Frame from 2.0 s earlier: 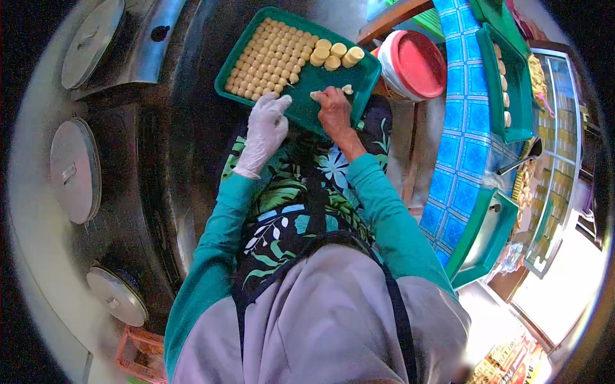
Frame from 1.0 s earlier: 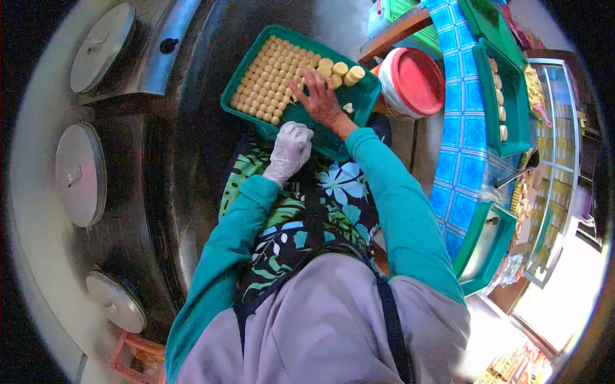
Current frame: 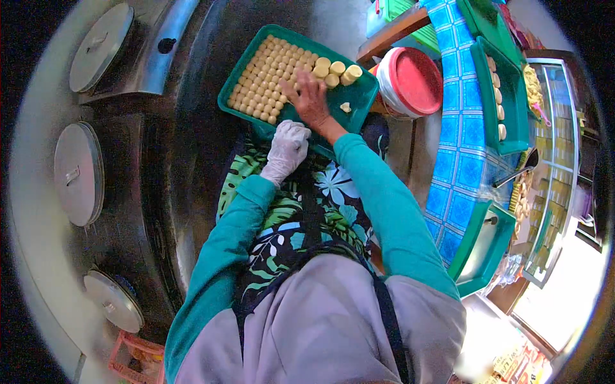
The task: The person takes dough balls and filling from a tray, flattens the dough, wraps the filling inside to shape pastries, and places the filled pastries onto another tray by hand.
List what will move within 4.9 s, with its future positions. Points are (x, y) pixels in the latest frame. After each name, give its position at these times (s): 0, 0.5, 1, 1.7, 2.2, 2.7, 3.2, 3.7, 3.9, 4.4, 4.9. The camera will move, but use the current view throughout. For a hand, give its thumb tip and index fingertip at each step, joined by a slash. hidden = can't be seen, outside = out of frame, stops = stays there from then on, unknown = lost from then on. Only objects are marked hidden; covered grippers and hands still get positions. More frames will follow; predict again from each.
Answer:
left hand: (304, 140)/(308, 135) (318, 132)/(314, 106) (320, 131)/(315, 106) (312, 131)/(314, 109) (294, 131)/(300, 122) (307, 122)/(304, 121) (308, 122)/(301, 121) (314, 115)/(310, 114) (317, 114)/(313, 114) (310, 110)/(300, 102) (306, 112)/(296, 101)
right hand: (300, 89)/(288, 74) (336, 117)/(320, 105) (339, 124)/(326, 109) (329, 122)/(315, 106) (320, 120)/(308, 107) (328, 115)/(322, 104) (326, 82)/(335, 77) (327, 83)/(337, 77) (326, 83)/(336, 76) (326, 83)/(337, 72) (327, 82)/(337, 70)

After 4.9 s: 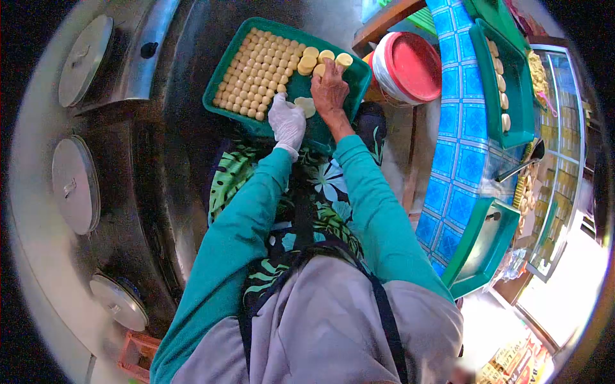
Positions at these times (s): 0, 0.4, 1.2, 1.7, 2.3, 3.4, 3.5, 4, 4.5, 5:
pale dough wrapper / filled pastry: (305, 107) (305, 107) (305, 107) (305, 107) (305, 107) (312, 111) (310, 109) (306, 111) (309, 117) (314, 125)
yellow filling disc: (320, 70) (320, 74) (317, 73) (323, 76) (308, 105) (311, 111) (309, 108) (306, 110) (308, 116) (315, 124)
left hand: (295, 106)/(284, 95) (292, 105)/(283, 93) (290, 104)/(286, 98) (289, 103)/(282, 96) (293, 105)/(287, 97) (305, 104)/(309, 101) (308, 104)/(309, 101) (305, 105)/(302, 97) (304, 113)/(308, 105) (313, 121)/(317, 112)
right hand: (315, 73)/(324, 59) (316, 75)/(325, 62) (312, 75)/(320, 59) (319, 79)/(324, 61) (312, 106)/(314, 96) (314, 103)/(312, 101) (312, 106)/(310, 101) (316, 109)/(315, 107) (330, 121)/(327, 108) (320, 113)/(316, 116)

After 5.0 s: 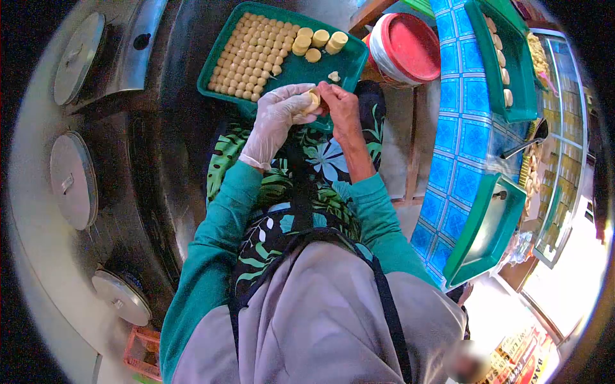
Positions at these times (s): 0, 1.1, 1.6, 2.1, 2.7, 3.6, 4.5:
pale dough wrapper / filled pastry: (310, 101) (313, 114) (312, 111) (313, 110) (312, 114) (324, 114) (322, 113)
yellow filling disc: (311, 100) (313, 114) (310, 112) (313, 111) (310, 114) hidden hidden
left hand: (309, 97)/(313, 88) (310, 100)/(317, 100) (314, 102)/(317, 96) (315, 102)/(321, 99) (316, 103)/(322, 100) (321, 106)/(326, 104) (323, 107)/(327, 105)
right hand: (315, 89)/(312, 93) (325, 110)/(318, 99) (325, 108)/(322, 95) (326, 104)/(321, 99) (356, 105)/(319, 102) (331, 107)/(329, 105) (331, 107)/(330, 105)

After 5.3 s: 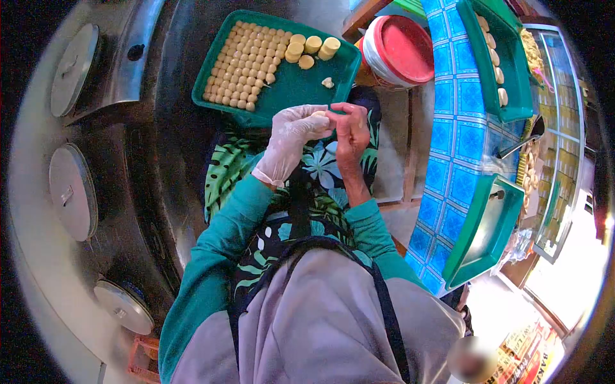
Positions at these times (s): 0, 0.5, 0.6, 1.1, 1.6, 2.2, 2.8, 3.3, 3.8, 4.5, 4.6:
pale dough wrapper / filled pastry: (320, 117) (319, 114) (311, 118) (321, 109) (334, 123) (332, 122) (330, 112) (331, 109) (331, 104) (369, 163) (447, 210)
left hand: (326, 117)/(330, 112) (309, 102)/(321, 95) (297, 95)/(313, 88) (307, 98)/(321, 88) (320, 104)/(339, 103) (314, 98)/(338, 100) (322, 97)/(333, 91) (320, 91)/(337, 89) (316, 91)/(333, 82) (259, 99)/(293, 88) (162, 113)/(191, 83)
right hand: (339, 117)/(330, 114) (355, 121)/(324, 112) (339, 131)/(311, 109) (335, 104)/(347, 75) (319, 133)/(335, 94) (320, 130)/(345, 94) (321, 125)/(349, 91) (324, 120)/(353, 85) (334, 116)/(355, 90) (376, 162)/(376, 137) (458, 211)/(458, 174)

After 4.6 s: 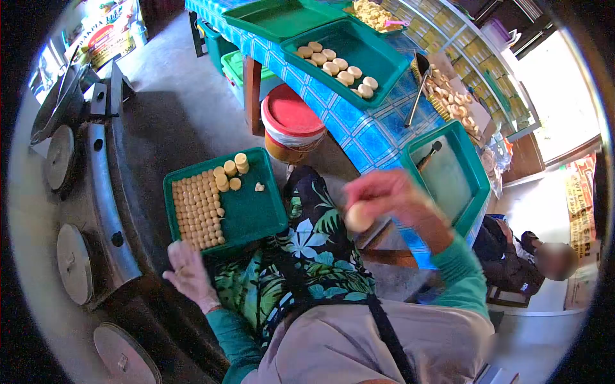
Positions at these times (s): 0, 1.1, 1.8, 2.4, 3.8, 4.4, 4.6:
right hand: (366, 211)/(348, 189) (332, 32)/(334, 34) (221, 216)/(216, 213) (231, 227)/(229, 222) (221, 209)/(206, 208) (213, 213)/(196, 214) (212, 210)/(195, 214)

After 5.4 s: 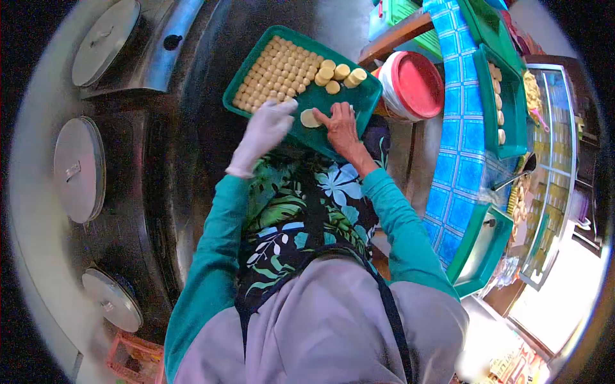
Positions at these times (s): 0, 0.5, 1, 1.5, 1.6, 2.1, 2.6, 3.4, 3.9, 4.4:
yellow filling disc: (332, 87) (332, 87) (332, 87) (332, 87) (332, 87) (332, 87) (332, 87) (339, 87) (344, 97) (328, 105)
left hand: (289, 120)/(291, 101) (321, 143)/(315, 119) (319, 138)/(314, 117) (300, 132)/(300, 120) (297, 129)/(297, 121) (297, 130)/(297, 121) (309, 126)/(303, 117) (304, 114)/(300, 114) (309, 113)/(304, 105) (305, 112)/(294, 91)
right hand: (330, 120)/(315, 109) (332, 133)/(319, 121) (333, 129)/(317, 115) (326, 126)/(314, 115) (324, 126)/(311, 115) (319, 131)/(306, 119) (333, 98)/(339, 91) (333, 86)/(340, 86) (337, 95)/(349, 92) (323, 108)/(331, 100)

